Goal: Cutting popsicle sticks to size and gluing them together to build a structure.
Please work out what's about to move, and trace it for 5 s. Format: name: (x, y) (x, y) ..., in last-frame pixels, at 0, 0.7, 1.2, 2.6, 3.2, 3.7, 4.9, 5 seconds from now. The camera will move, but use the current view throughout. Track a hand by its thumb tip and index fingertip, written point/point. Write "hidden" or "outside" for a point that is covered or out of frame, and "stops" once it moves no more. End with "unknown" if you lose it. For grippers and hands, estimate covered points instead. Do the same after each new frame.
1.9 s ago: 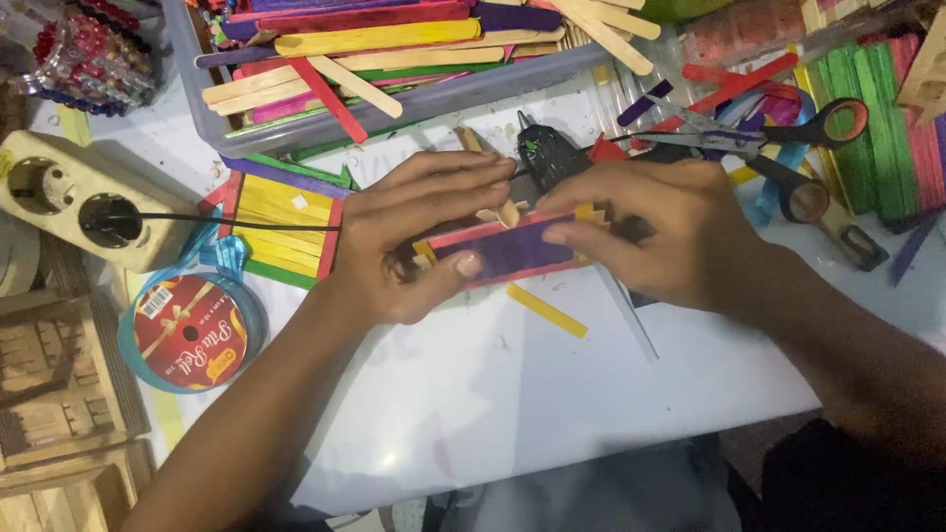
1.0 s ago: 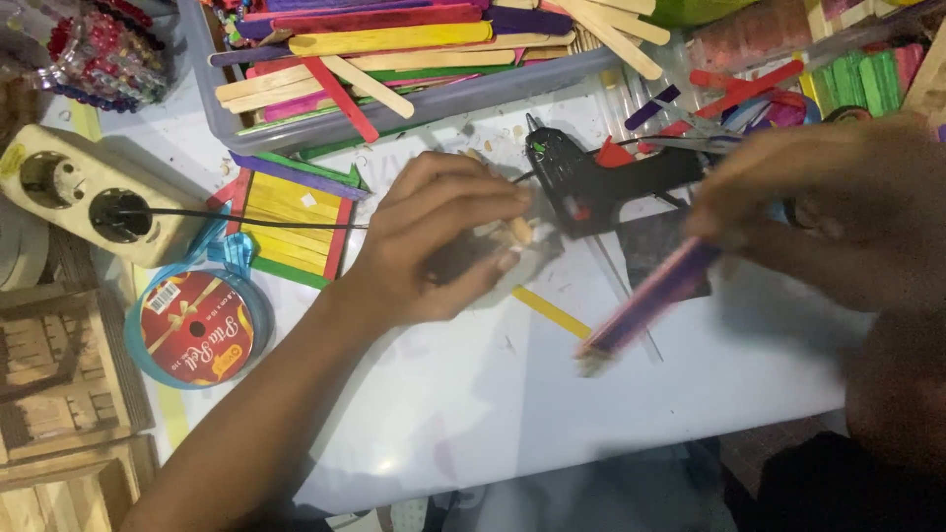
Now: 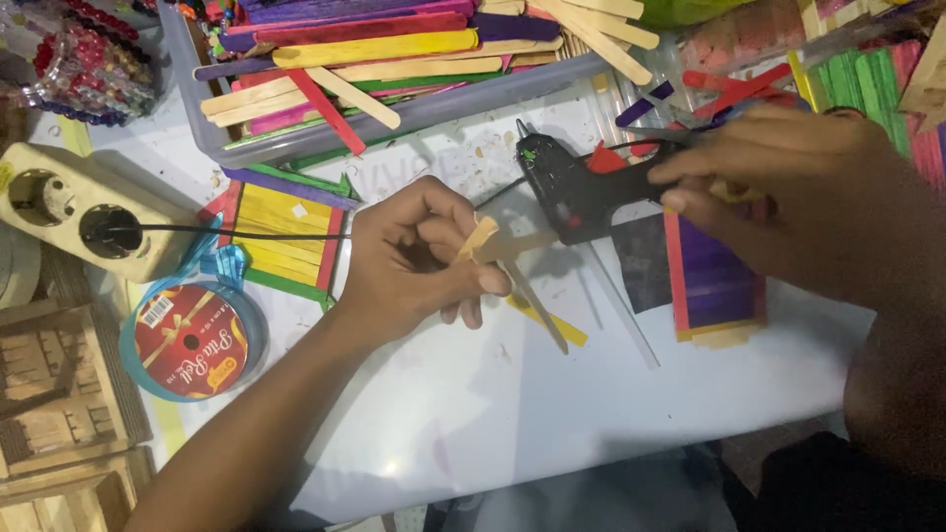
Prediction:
crossed plain popsicle sticks: (497, 251) (462, 285) (495, 249) (503, 247) (505, 251) (512, 239) (474, 270) (473, 268)
black scissors with red-lined handles: (752, 150) (749, 144) (769, 150) (775, 150) (777, 171) (707, 327) (650, 192) (660, 194)
purple popsicle stick: hidden hidden (748, 111) (783, 68) (730, 82) (602, 273) (560, 256) (561, 255)
left hand: (503, 281)/(474, 246) (473, 254)/(485, 267) (485, 249)/(479, 221) (505, 270)/(483, 243) (503, 271)/(488, 247) (502, 301)/(512, 194) (515, 263)/(508, 265) (518, 262)/(511, 264)
right hand: (672, 196)/(662, 183) (802, 194)/(788, 116) (812, 207)/(799, 179) (800, 261)/(839, 53) (765, 292)/(754, 76) (693, 269)/(660, 376) (582, 303)/(588, 208) (585, 280)/(596, 208)

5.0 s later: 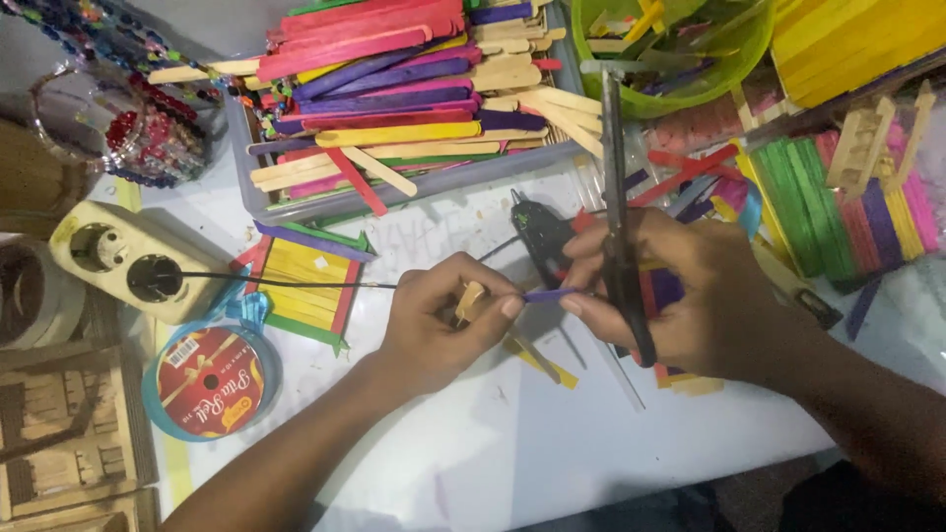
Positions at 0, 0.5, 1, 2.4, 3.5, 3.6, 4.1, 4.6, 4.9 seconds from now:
crossed plain popsicle sticks: (476, 306) (509, 285) (497, 278) (515, 307) (486, 267) (455, 267) (480, 273) (493, 284) (490, 296)
black scissors with red-lined handles: (619, 244) (741, 47) (732, 188) (760, 69) (609, 284) (578, 301) (563, 308) (551, 320) (548, 330)
left hand: (514, 301)/(508, 303) (503, 296)/(503, 272) (485, 268)/(515, 235) (501, 295)/(532, 274) (485, 292)/(460, 271) (473, 296)/(440, 285) (475, 300)/(465, 289) (475, 305)/(476, 301) (480, 324)/(473, 313)
right hand: (570, 316)/(577, 257) (726, 78)/(742, 10) (679, 239)/(727, 225) (730, 92)/(780, 57) (637, 395)/(620, 264) (603, 407)/(588, 270) (584, 374)/(573, 278) (570, 394)/(564, 290) (565, 381)/(563, 300)

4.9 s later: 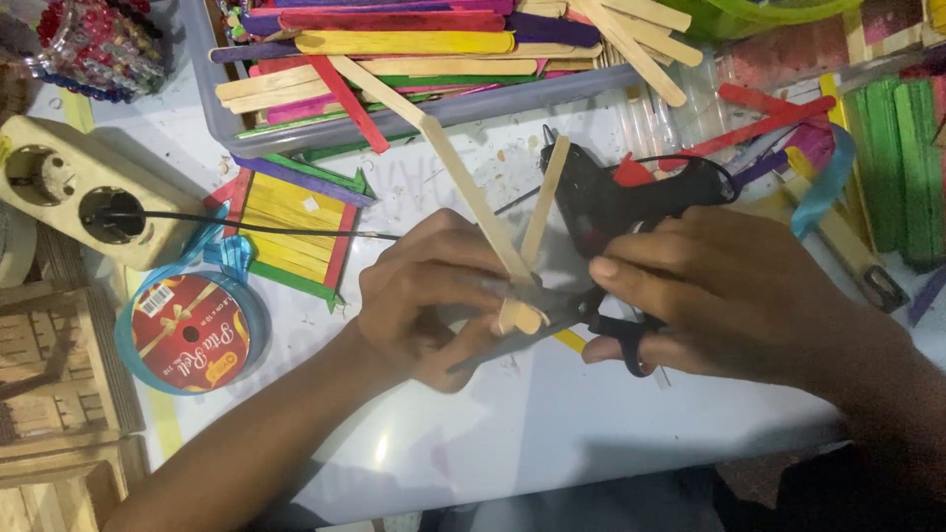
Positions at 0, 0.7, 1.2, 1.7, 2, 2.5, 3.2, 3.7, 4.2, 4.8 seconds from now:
crossed plain popsicle sticks: (520, 275) (511, 297) (510, 295) (507, 301) (506, 302) (527, 319) (527, 314) stops
black scissors with red-lined handles: (579, 307) (611, 297) (605, 291) (608, 281) (608, 284) (604, 297) (600, 296) (599, 288) stops
left hand: (506, 310)/(498, 295) (497, 287)/(512, 282) (496, 289)/(510, 290) (504, 272)/(518, 264) (498, 277)/(508, 263) (508, 293)/(521, 290) (505, 291)/(525, 285) (521, 286)/(522, 280) stops
right hand: (592, 364)/(605, 276) (607, 367)/(630, 261) (610, 347)/(632, 264) (613, 316)/(638, 250) (616, 326)/(638, 254) (608, 326)/(626, 261) (619, 318)/(632, 265) (636, 340)/(638, 264) (623, 329)/(638, 260) (633, 303)/(636, 261)

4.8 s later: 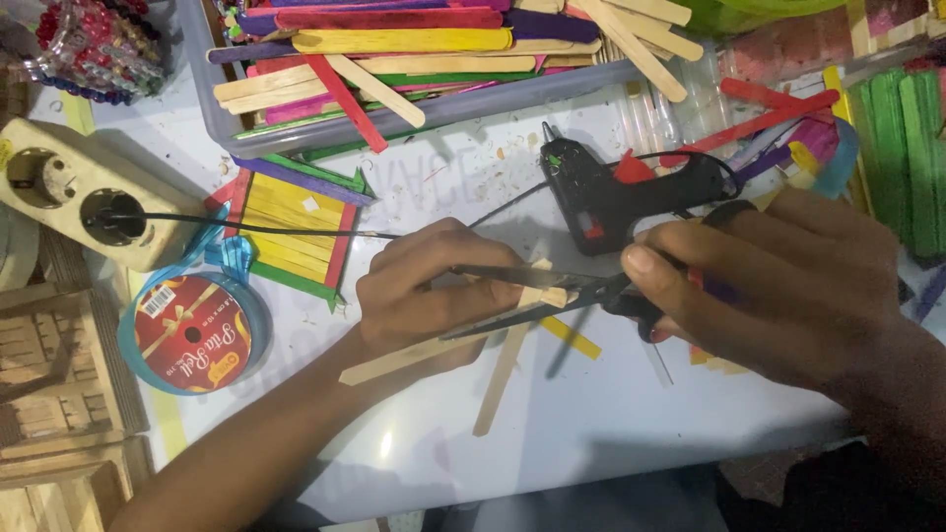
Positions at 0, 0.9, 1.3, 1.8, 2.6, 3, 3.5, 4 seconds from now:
crossed plain popsicle sticks: (522, 310) (519, 315) (520, 311) (533, 318) (521, 309) (527, 291) (576, 319) (601, 320)
black scissors with red-lined handles: (602, 288) (603, 292) (605, 289) (603, 298) (729, 224) (688, 292) (758, 219) (758, 219)
left hand: (512, 289)/(516, 287) (523, 291)/(519, 292) (517, 290)/(521, 288) (522, 307)/(538, 302) (524, 293)/(526, 263) (504, 264)/(528, 268) (567, 313)/(581, 336) (584, 327)/(609, 298)
right hand: (631, 303)/(634, 261) (643, 283)/(644, 264) (663, 259)/(652, 264) (643, 326)/(643, 273) (739, 284)/(721, 213) (753, 345)/(719, 257) (617, 337)/(587, 301) (623, 285)/(616, 260)

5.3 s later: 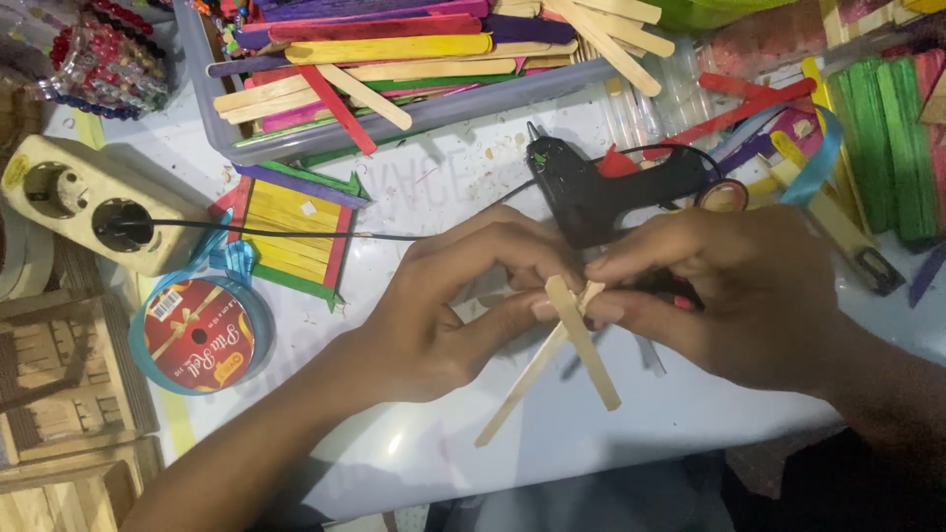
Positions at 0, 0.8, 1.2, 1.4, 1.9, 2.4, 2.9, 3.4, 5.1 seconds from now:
crossed plain popsicle sticks: (571, 322) (570, 312) (564, 313) (522, 270) (521, 238) (526, 246) (534, 272) (530, 281) (539, 264)
pale yellow utility knife: (846, 236) (846, 236) (846, 236) (846, 236) (872, 228) (892, 221) (909, 216) hidden hidden
strip of blue ribbon: (817, 163) (817, 163) (817, 163) (817, 163) (817, 163) (817, 163) (817, 163) (850, 167) (593, 145)
left hand: (558, 302)/(570, 286) (553, 297)/(562, 276) (559, 303)/(561, 285) (531, 270)/(544, 245) (518, 240)/(521, 217) (516, 244)/(504, 225) (529, 271)/(541, 249) (509, 268)/(500, 253) (520, 265)/(513, 246)
right hand: (591, 307)/(607, 266) (591, 303)/(599, 274) (599, 309)/(592, 290) (773, 235)/(768, 168) (796, 292)/(771, 262) (798, 234)/(795, 200) (855, 228)/(865, 185) (832, 218)/(848, 244) unknown

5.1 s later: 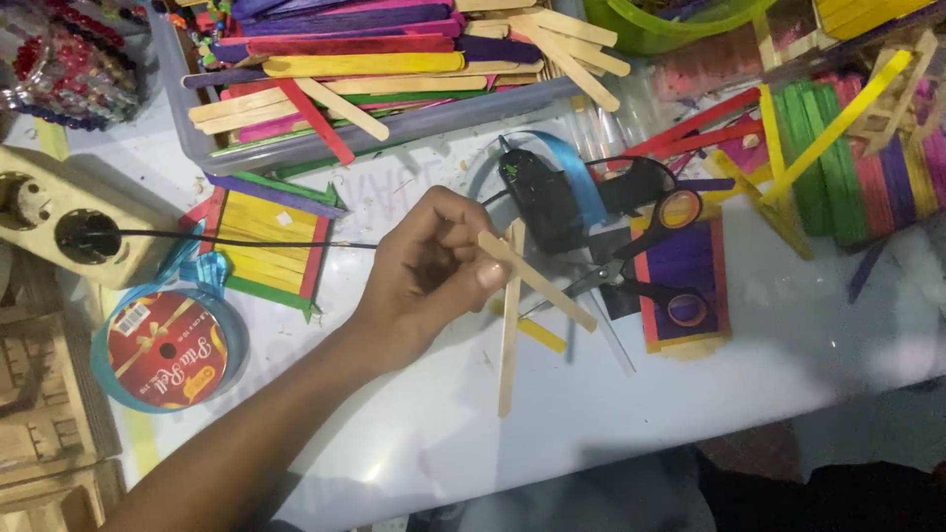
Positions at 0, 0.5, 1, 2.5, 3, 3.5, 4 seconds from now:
crossed plain popsicle sticks: (516, 267) (526, 366) (527, 353) (478, 250) (465, 286) (451, 289) (453, 295)
pale yellow utility knife: hidden (587, 234) (834, 164) (590, 197) (547, 241) (542, 245) (537, 245)
strip of blue ribbon: (562, 157) (534, 142) (782, 126) (699, 141) stops
left hand: (498, 269)/(490, 251) (522, 360)/(509, 343) (520, 342)/(510, 328) (456, 249)/(451, 234) (428, 273)/(443, 255) (423, 270)/(424, 266) (440, 278)/(433, 269)

